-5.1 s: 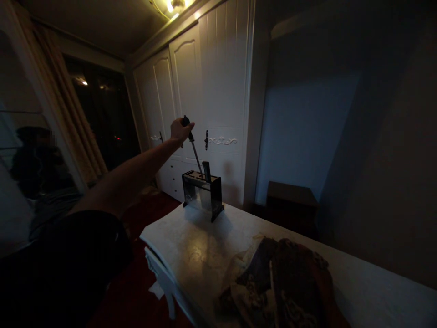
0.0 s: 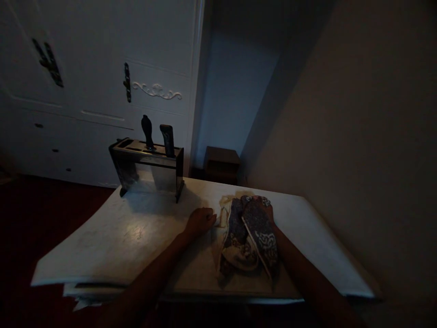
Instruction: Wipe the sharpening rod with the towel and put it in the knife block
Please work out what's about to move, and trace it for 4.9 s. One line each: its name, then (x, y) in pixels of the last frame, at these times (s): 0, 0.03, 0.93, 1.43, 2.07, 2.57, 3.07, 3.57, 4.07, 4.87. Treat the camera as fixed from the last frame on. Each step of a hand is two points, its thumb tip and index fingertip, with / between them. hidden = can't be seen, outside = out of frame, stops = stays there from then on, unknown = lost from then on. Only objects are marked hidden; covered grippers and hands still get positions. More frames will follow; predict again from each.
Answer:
purple and cream patterned towel: (246, 237) (246, 236) (247, 234) (312, 233) (338, 242) (352, 242) (362, 252) (347, 246) stops
left hand: (215, 216)/(207, 222) (215, 216)/(207, 223) (206, 206)/(199, 213) (201, 202)/(195, 209) (196, 200)/(191, 206) (196, 201)/(191, 209) (194, 202)/(190, 209) (190, 202)/(190, 209) (190, 203)/(189, 210) (132, 181)/(128, 185)
right hand: (254, 199)/(253, 202) (254, 198)/(253, 201) (263, 201)/(261, 202) (337, 202)/(336, 203) (290, 234)/(294, 224) (320, 236)/(311, 226) (317, 242)/(310, 231) (287, 255)/(277, 245) (242, 239)/(237, 243) (183, 186)/(190, 169)

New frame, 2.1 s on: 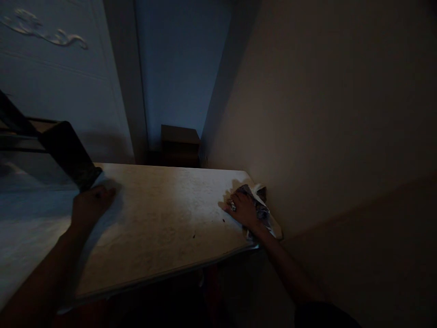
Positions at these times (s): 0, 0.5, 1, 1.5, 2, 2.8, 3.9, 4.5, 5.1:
black-handled sharpening rod: outside outside outside outside outside outside (29, 110) (178, 132) (242, 142)
purple and cream patterned towel: (254, 208) (266, 205) (270, 212) (259, 210) stops
steel and black knife block: (42, 159) (42, 159) (42, 159) (42, 159) (42, 159) (42, 159) (72, 164) (176, 170) (231, 169)
left hand: (113, 191)/(106, 200) (108, 193)/(102, 203) (107, 194)/(102, 203) (102, 195)/(103, 204) (103, 197)/(102, 204) outside outside unknown
right hand: (224, 207)/(229, 198) (248, 204)/(244, 197) (245, 210)/(242, 201) (212, 228)/(207, 221) (159, 226)/(161, 229) (71, 177)/(93, 153) (104, 170)/(107, 152) (199, 173)/(197, 162) (249, 172)/(244, 162)

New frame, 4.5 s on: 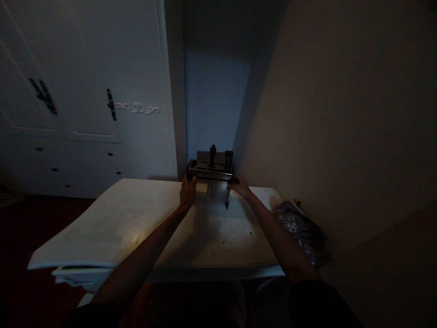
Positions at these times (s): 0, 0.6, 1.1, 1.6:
black-handled sharpening rod: (212, 156) (264, 159) (275, 158) (275, 158)
steel and black knife block: (210, 185) (259, 184) (268, 183) (266, 183)
right hand: (228, 186)/(227, 178) (276, 186)/(270, 178) (284, 188)/(282, 185) (288, 187)/(289, 186)

